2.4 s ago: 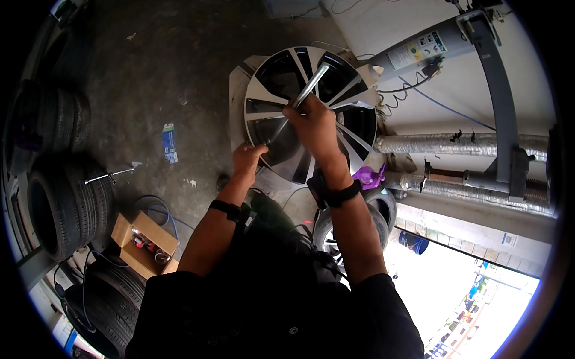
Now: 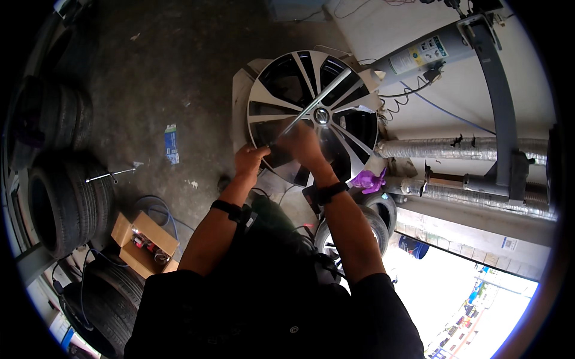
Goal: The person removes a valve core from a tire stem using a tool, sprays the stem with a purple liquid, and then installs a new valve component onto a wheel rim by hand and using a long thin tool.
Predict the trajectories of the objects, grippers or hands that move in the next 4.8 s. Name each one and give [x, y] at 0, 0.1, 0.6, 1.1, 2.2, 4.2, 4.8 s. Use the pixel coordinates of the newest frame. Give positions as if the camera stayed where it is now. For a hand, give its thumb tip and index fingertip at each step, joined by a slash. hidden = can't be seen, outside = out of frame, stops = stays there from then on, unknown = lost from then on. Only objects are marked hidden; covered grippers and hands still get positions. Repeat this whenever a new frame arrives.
long silver valve installer tool: [312, 107] [313, 107] [317, 114] [319, 110] [315, 113] [317, 118] [323, 131]
left hand: [268, 149]/[259, 153] [268, 149]/[258, 154] [268, 149]/[257, 154] [269, 148]/[257, 154] [267, 148]/[260, 151] [270, 150]/[263, 152] [277, 153]/[271, 153]
right hand: [281, 143]/[283, 128] [281, 143]/[283, 129] [282, 137]/[284, 132] [289, 130]/[293, 126] [311, 114]/[314, 109] [314, 114]/[316, 105] [301, 138]/[306, 132]

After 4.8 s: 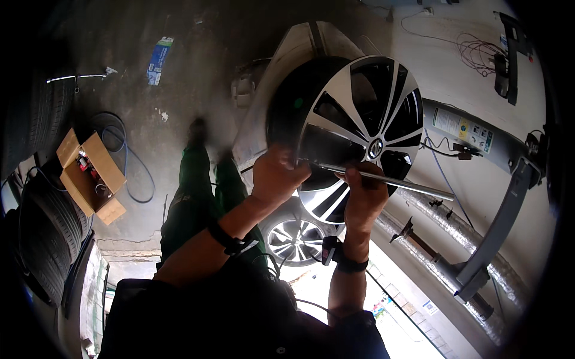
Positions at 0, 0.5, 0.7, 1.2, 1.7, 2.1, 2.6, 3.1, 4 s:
long silver valve installer tool: [377, 178] [377, 192] [380, 189] [382, 189] [383, 185] [384, 190] [385, 177] [380, 182] [388, 178]
left hand: [306, 164]/[296, 157] [310, 168]/[300, 157] [309, 168]/[299, 158] [307, 168]/[298, 157] [307, 167]/[296, 156] [305, 168]/[296, 157] [302, 165]/[292, 155] [301, 163]/[290, 155] [292, 164]/[295, 151]
right hand: [349, 169]/[357, 163] [349, 185]/[361, 179] [352, 182]/[363, 177] [360, 177]/[368, 169] [361, 177]/[370, 169] [359, 182]/[369, 174] [357, 169]/[370, 164] [357, 174]/[371, 169] [375, 173]/[383, 166]

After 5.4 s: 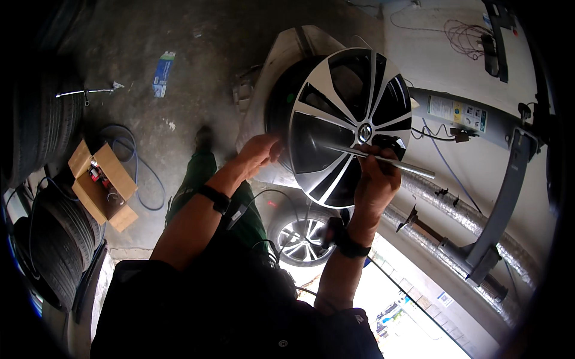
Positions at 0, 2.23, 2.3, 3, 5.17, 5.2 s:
long silver valve installer tool: [374, 158] [405, 329] stops
black rubber valve stem with brass ends: hidden [418, 340] [419, 340] [429, 338] stops
left hand: [282, 133]/[282, 149] [415, 351]/[428, 345] [417, 351]/[429, 344] [426, 347]/[445, 337] [431, 346]/[449, 330] [431, 348]/[448, 331]
right hand: [372, 157]/[381, 149] [404, 336]/[408, 329] [405, 335]/[409, 329] [411, 335]/[415, 329] [414, 331]/[418, 324] [413, 331]/[418, 324]

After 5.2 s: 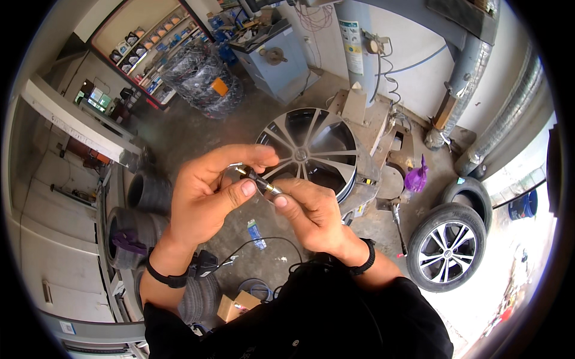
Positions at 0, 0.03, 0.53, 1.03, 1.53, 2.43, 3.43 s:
black rubber valve stem with brass ends: [255, 178] [256, 178] [261, 177] [265, 180] [266, 180] [267, 178] [245, 168]
left hand: [262, 183]/[261, 153] [264, 184]/[263, 154] [259, 180]/[257, 151] [261, 180]/[261, 163] [272, 180]/[273, 167] [274, 175]/[272, 173] [248, 159]/[252, 161]
right hand: [278, 197]/[273, 189] [278, 198]/[273, 189] [280, 197]/[274, 188] [279, 202]/[274, 199] [289, 195]/[282, 214] [297, 184]/[290, 216] [288, 186]/[292, 217]

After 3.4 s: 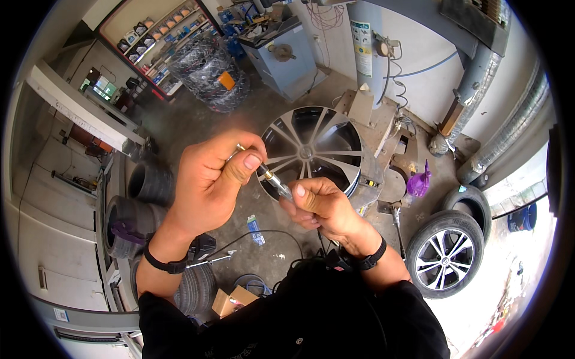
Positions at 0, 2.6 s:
long silver valve installer tool: [293, 199] [305, 179]
black rubber valve stem with brass ends: [255, 162] [271, 142]
left hand: [259, 153]/[262, 155] [267, 131]/[280, 137]
right hand: [296, 183]/[297, 214] [296, 182]/[290, 176]

